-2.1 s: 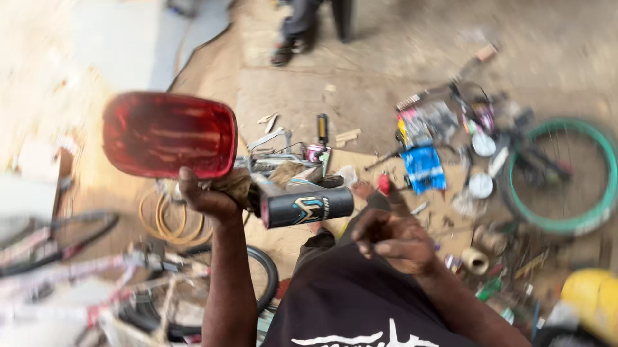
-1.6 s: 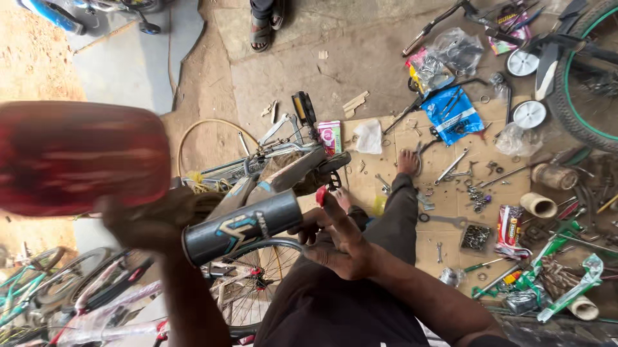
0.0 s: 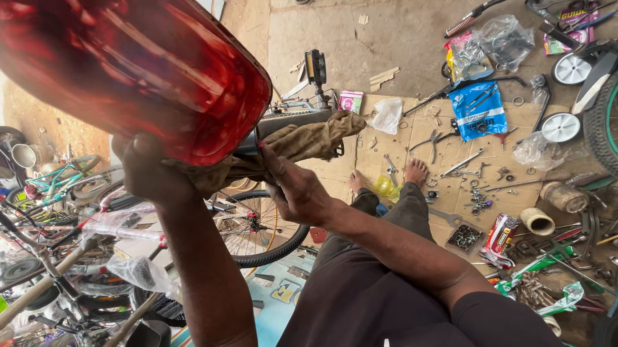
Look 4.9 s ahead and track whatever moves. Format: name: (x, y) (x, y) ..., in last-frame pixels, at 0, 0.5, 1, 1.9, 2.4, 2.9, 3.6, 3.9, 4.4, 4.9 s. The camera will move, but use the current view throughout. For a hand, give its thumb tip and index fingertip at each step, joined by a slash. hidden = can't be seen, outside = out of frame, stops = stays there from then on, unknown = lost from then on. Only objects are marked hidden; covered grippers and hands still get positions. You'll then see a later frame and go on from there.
plastic tub of red grease: (130, 63) (130, 67) (126, 58) (131, 59) (143, 65) (147, 71) (140, 69) (137, 62) (141, 61) (146, 68)
dirty brown rag: (275, 151) (280, 148) (287, 150) (282, 148) (273, 155) (266, 159) (267, 162) (272, 157) (266, 161) (262, 166)
left hand: (147, 142)/(151, 127) (144, 141)/(149, 125) (144, 135)/(151, 127) (146, 132)/(144, 119) (160, 131)/(161, 120) (162, 136)/(169, 137) (152, 136)/(148, 97) (160, 128)/(164, 126) (156, 127)/(158, 122) (158, 132)/(161, 104)
right hand: (270, 185)/(270, 145) (269, 176)/(262, 135) (273, 195)/(269, 128) (271, 196)/(259, 138) (266, 192)/(273, 127) (289, 161)/(284, 108) (286, 163)/(266, 139) (283, 170)/(269, 136) (279, 163)/(269, 141) (282, 168)/(266, 122)

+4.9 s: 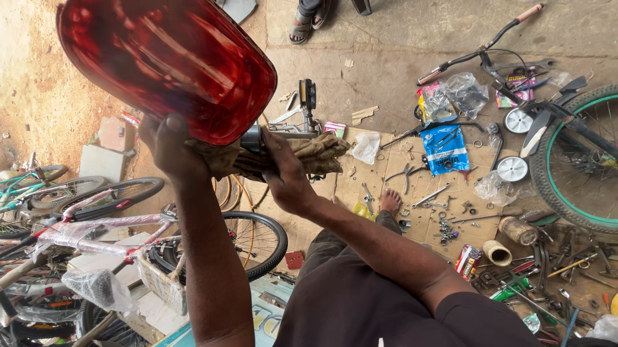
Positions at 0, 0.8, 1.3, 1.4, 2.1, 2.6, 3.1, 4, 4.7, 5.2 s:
plastic tub of red grease: (168, 64) (163, 62) (180, 62) (180, 57) (350, 178) (356, 164) (374, 186) (513, 174) (582, 59) (569, 17)
dirty brown rag: (256, 161) (262, 159) (269, 161) (275, 159) (306, 221) (326, 209) (329, 206) (451, 184) (530, 33) outside
left hand: (170, 118)/(173, 97) (170, 117)/(178, 94) (185, 124)/(185, 87) (187, 127)/(191, 99) (314, 198)/(331, 183) (333, 174)/(340, 176) (354, 195)/(356, 184) (493, 172)/(476, 164) (566, 32)/(552, 38) outside
right hand: (271, 170)/(262, 126) (271, 194)/(272, 138) (263, 201)/(270, 141) (263, 209)/(268, 149) (346, 227)/(359, 204) (343, 223)/(372, 206) (364, 232)/(381, 205) (469, 215)/(486, 197) (551, 79)/(565, 83) outside/(553, 17)

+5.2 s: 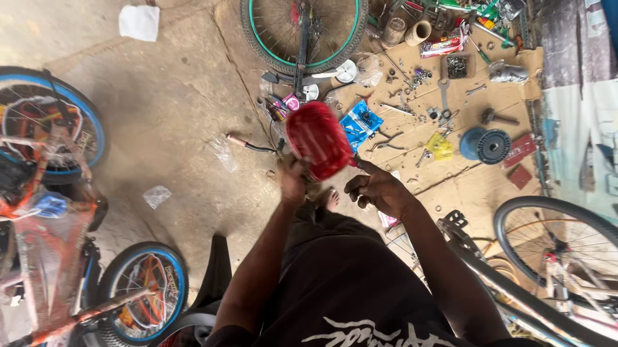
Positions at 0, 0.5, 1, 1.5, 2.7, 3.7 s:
plastic tub of red grease: (318, 141) (269, 154) (263, 113) (266, 124) (268, 123) (268, 118)
dirty brown rag: (311, 187) (299, 175) (282, 133) (281, 135) (281, 133) (281, 129)
left hand: (304, 160)/(307, 158) (269, 168)/(268, 166) (257, 119)/(252, 122) (263, 127)/(259, 127) (262, 125)/(262, 127) (262, 120)/(262, 122)
right hand: (363, 190)/(350, 160) (341, 185)/(337, 170) (305, 155)/(310, 149) (293, 141)/(297, 137) (292, 140)/(303, 134) (289, 151)/(294, 131)

